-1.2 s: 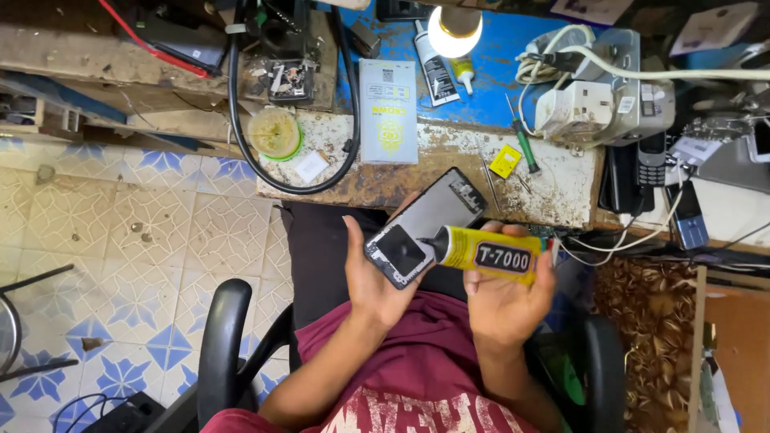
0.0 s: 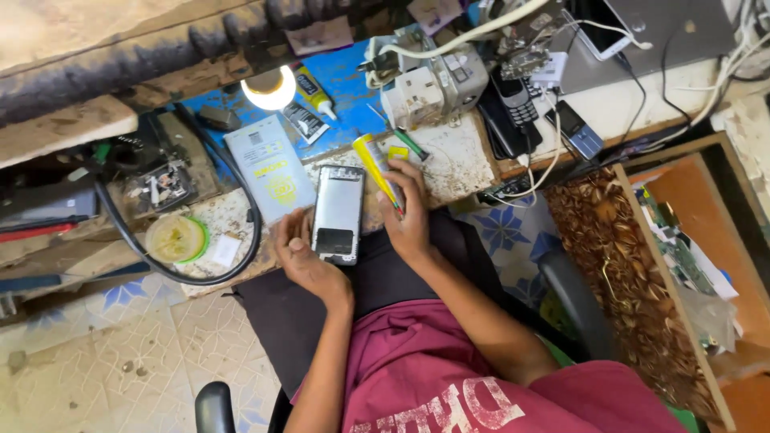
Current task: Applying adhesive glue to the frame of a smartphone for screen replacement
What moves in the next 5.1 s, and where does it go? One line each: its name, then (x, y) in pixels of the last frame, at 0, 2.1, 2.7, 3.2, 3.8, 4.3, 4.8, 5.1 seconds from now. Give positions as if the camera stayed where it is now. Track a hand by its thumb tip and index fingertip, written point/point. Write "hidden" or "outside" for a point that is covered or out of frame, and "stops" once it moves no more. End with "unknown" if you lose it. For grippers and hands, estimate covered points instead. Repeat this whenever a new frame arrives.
white rechargeable light bulb: hidden hidden hidden hidden (366, 340) (373, 343) (372, 338) (397, 334)
black charging cable: hidden hidden hidden hidden hidden (680, 171) (638, 162) (652, 162)
right hand: (382, 189)/(383, 172) (392, 220)/(397, 198) (685, 153)/(691, 138) (648, 153)/(647, 147) (666, 144)/(664, 147) (741, 143)/(734, 138) (651, 167)/(663, 147) (685, 142)/(679, 152)

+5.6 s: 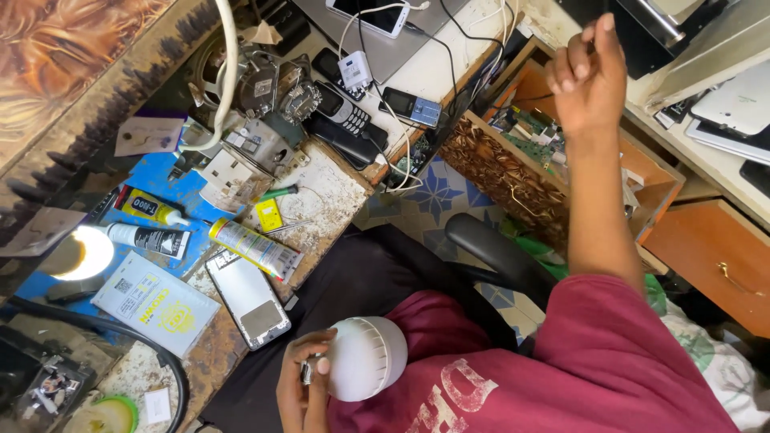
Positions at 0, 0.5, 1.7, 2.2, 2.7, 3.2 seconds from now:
white rechargeable light bulb: (359, 358) (357, 357) (346, 334) (351, 331) (359, 333) (337, 327)
black charging cable: (541, 96) (432, 282) (382, 270) (384, 268) (379, 265) (393, 276)
left hand: (323, 360)/(331, 353) (325, 356)/(310, 310) (323, 296)/(317, 261) (326, 298)/(305, 260) (336, 302)/(308, 266) (369, 331)/(308, 289)
right hand: (608, 25)/(585, 40) (420, 273)/(398, 300) (341, 292)/(345, 281) (341, 287)/(345, 277) (346, 286)/(351, 278) (371, 311)/(375, 289)

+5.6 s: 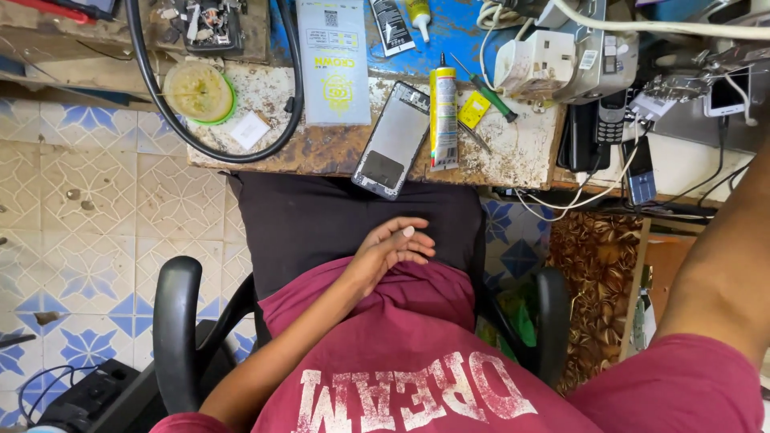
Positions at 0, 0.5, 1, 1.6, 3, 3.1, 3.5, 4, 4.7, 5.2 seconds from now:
smartphone frame without screen: (393, 140) (393, 140) (390, 138) (389, 157) (318, 220) (319, 221) (322, 225) (336, 233) stops
large yellow T-7000 glue tube: (444, 117) (444, 117) (444, 117) (444, 117) (435, 130) (433, 125) (463, 137) (554, 191) (524, 253) (459, 279)
left hand: (409, 230)/(426, 221) (372, 202)/(388, 195) (363, 192)/(359, 188) (335, 207)/(369, 210) (259, 207)/(339, 163) (260, 209)/(338, 166) (258, 210)/(340, 167) (274, 211)/(357, 174) (264, 214)/(352, 173) (256, 216)/(371, 173)

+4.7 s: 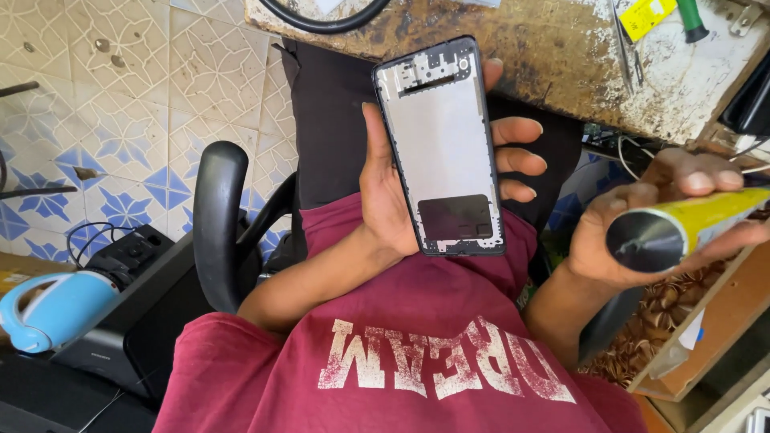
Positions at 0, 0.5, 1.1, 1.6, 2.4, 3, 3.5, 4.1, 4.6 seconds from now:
smartphone frame without screen: (442, 148) (448, 152) (451, 142) stops
large yellow T-7000 glue tube: (688, 229) (624, 252) (548, 259) (548, 256) (548, 249) stops
left hand: (364, 107)/(497, 70) (370, 108)/(514, 76) (377, 104)/(517, 71) (389, 111)/(476, 102) (388, 100)/(518, 72) (392, 110)/(492, 93) unknown
right hand: (759, 231)/(730, 186) (686, 263)/(662, 225) (568, 261)/(578, 238) (563, 251)/(576, 236) (563, 241)/(576, 228) stops

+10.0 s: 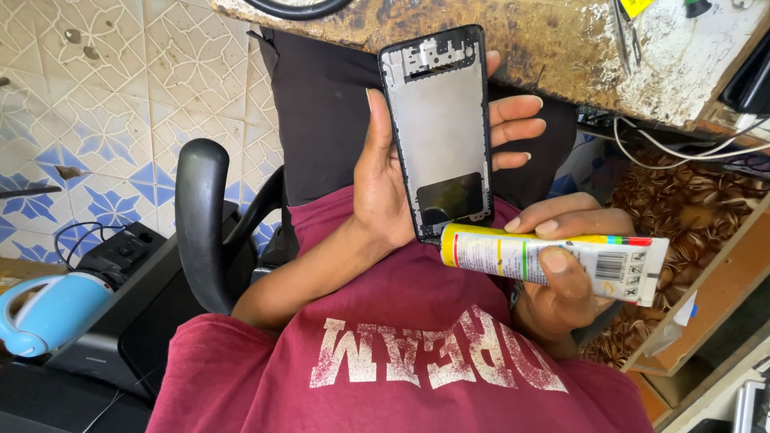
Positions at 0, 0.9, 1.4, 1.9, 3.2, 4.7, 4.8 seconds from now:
smartphone frame without screen: (438, 132) (456, 121) (472, 122) (489, 142) (490, 145) stops
large yellow T-7000 glue tube: (545, 259) (514, 227) (541, 237) (538, 240) (539, 235) stops
left hand: (371, 96)/(495, 60) (400, 108)/(497, 91) (415, 107)/(516, 107) (448, 123)/(519, 136) (453, 127)/(512, 144) (457, 123)/(536, 136) (457, 124)/(537, 136)
right hand: (552, 251)/(558, 236) (555, 198)/(530, 195) (570, 242)/(570, 208) (555, 236)/(567, 202) (552, 230)/(560, 205) (558, 229)/(563, 204) (559, 230)/(564, 205)

